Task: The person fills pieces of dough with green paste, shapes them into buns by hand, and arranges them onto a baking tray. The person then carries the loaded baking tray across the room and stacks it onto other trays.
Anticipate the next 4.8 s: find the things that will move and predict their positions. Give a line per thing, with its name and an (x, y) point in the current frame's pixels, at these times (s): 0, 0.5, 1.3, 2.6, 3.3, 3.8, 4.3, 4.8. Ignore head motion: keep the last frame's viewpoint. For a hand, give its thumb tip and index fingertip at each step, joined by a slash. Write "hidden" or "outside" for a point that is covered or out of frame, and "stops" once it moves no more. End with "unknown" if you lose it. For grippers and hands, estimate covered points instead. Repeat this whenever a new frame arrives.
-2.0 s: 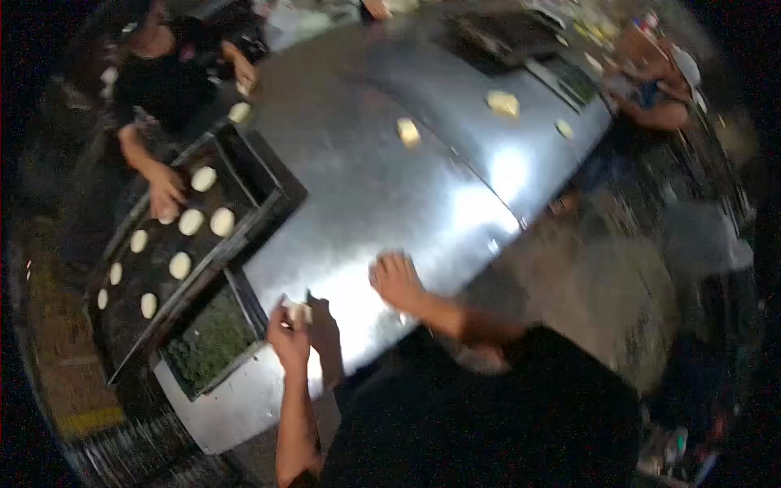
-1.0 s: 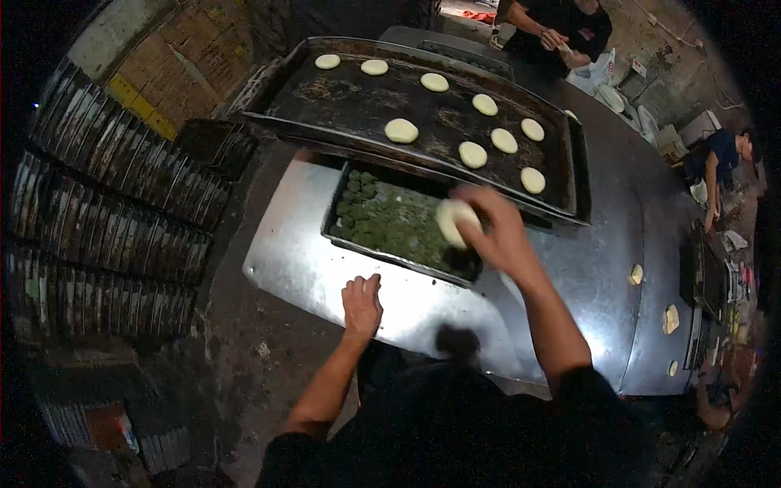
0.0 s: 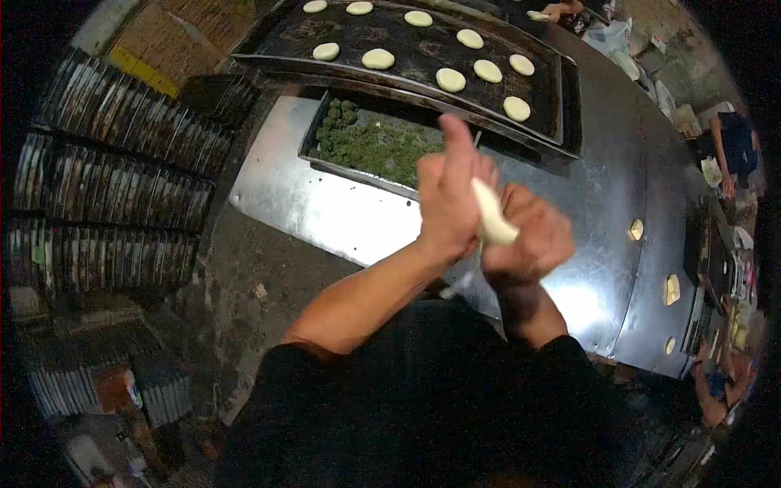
pale dough bun: (492, 213) (329, 209) (462, 167) (499, 268) (480, 277) (277, 44) (271, 47) (271, 47)
pale dough bun: (636, 229) (636, 229) (636, 229) (636, 229) (636, 229) (636, 229) (636, 229) (614, 234)
left hand: (438, 116)/(459, 188) (310, 192)/(320, 190) (465, 159)/(469, 145) (508, 272)/(498, 271) (287, 256)/(308, 264) (271, 257)/(287, 267) (335, 242)/(338, 258) (559, 259)/(557, 248)
right hand: (531, 199)/(508, 214) (346, 124)/(349, 106) (481, 213)/(496, 197) (585, 283)/(598, 261) (477, 274)/(480, 248) (269, 49)/(277, 46) (582, 190)/(588, 184) (629, 229)/(624, 237)

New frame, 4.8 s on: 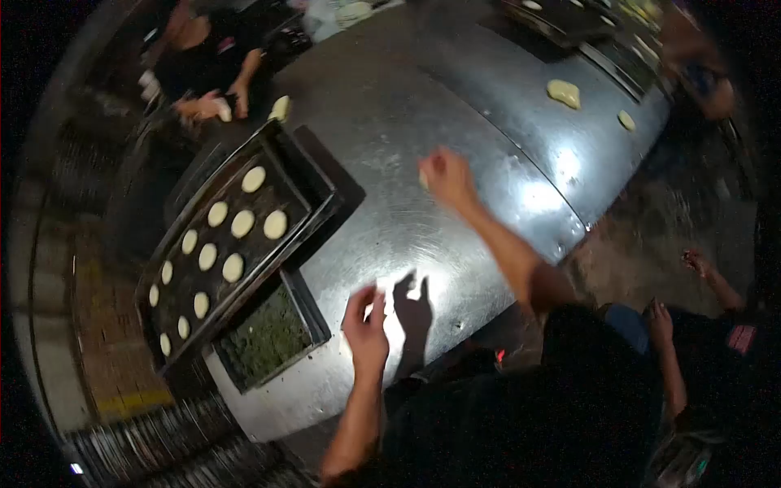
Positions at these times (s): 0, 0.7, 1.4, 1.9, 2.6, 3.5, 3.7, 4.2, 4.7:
pale dough bun: (425, 178) (268, 381) (236, 388) (239, 346) (272, 301) (393, 311) (372, 318) (311, 338) (166, 306)
lump of green paste: hidden hidden (229, 387) (242, 351) hidden hidden hidden hidden hidden
left hand: (378, 296)/(374, 286) (249, 387)/(267, 383) (230, 397)/(233, 386) (234, 351)/(226, 332) (255, 321)/(283, 318) (386, 308)/(383, 316) (325, 341)/(346, 350) (311, 460)/(322, 451) (300, 466)/(312, 461)
right hand: (421, 162)/(432, 167) (273, 405)/(274, 402) (238, 393)/(225, 385) (246, 356)/(239, 344) (283, 338)/(280, 332) (338, 319)/(318, 281) (335, 325)/(319, 295) (307, 345)/(284, 327) (159, 319)/(157, 305)

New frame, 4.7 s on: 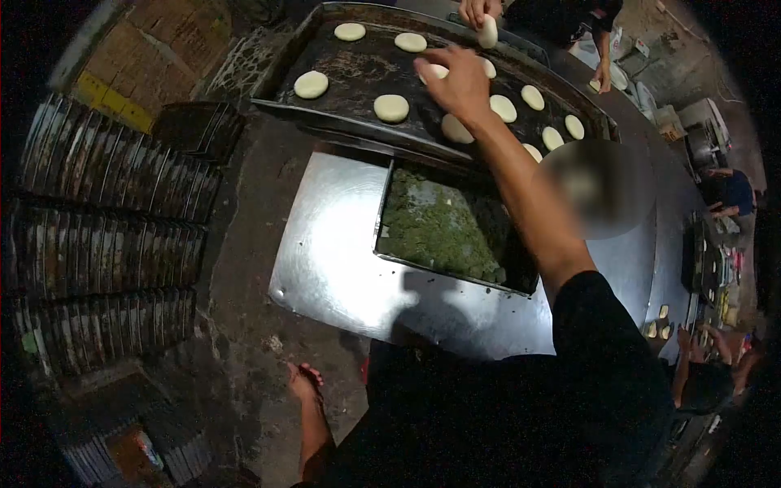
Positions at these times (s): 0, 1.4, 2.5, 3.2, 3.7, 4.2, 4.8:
dark metal baking tray: (439, 85) (457, 110) (390, 207) (361, 270) (366, 323) (439, 213) (322, 486)
pale dough bun: (390, 107) (396, 112) (385, 343) (541, 337) (540, 263) (595, 122) (426, 484)
pale dough bun: (311, 84) (282, 94) (298, 402) (508, 441) (598, 359) (669, 187) outside
pale dough bun: (434, 73) (454, 82) (363, 232) (489, 330) (451, 317) (574, 130) outside
left hand: (287, 361)/(307, 366) (303, 155)/(341, 144) (250, 399)/(228, 381) outside (610, 408)/(586, 435) (692, 236)/(657, 258) outside/(567, 480)
right hand: (415, 68)/(425, 56) (428, 145)/(446, 147) (559, 244)/(565, 250) (509, 112)/(506, 113) (368, 85)/(373, 78) outside/(396, 1) (192, 377)/(192, 368)

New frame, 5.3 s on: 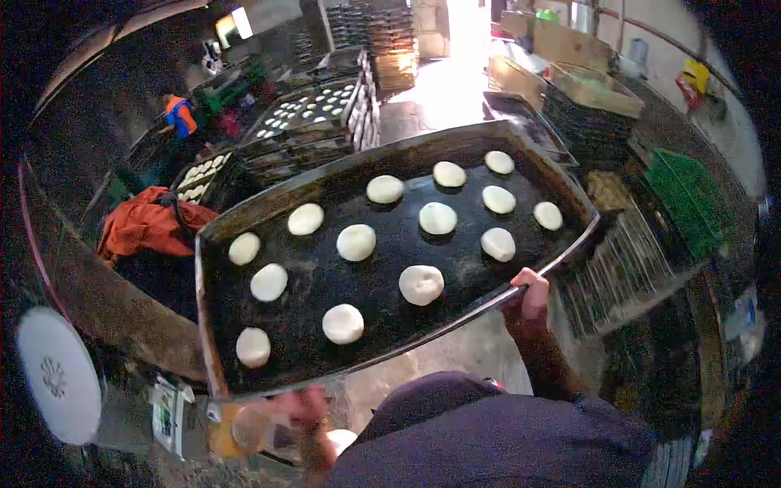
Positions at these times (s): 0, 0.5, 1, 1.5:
dark metal baking tray: (384, 254) (361, 129) (325, 130) (319, 107)
pale dough bun: (343, 323) (305, 168) (283, 145) (292, 119)
pale dough bun: (253, 348) (273, 168) (259, 138) (272, 120)
pale dough bun: (356, 243) (322, 132) (305, 125) (306, 106)
left hand: (276, 378)/(299, 374) (293, 202)/(298, 205) (269, 158)/(270, 159) (284, 119)/(285, 122)
right hand: (517, 277)/(517, 284) (505, 124)/(502, 120) (426, 141)/(430, 132) (395, 103)/(391, 100)

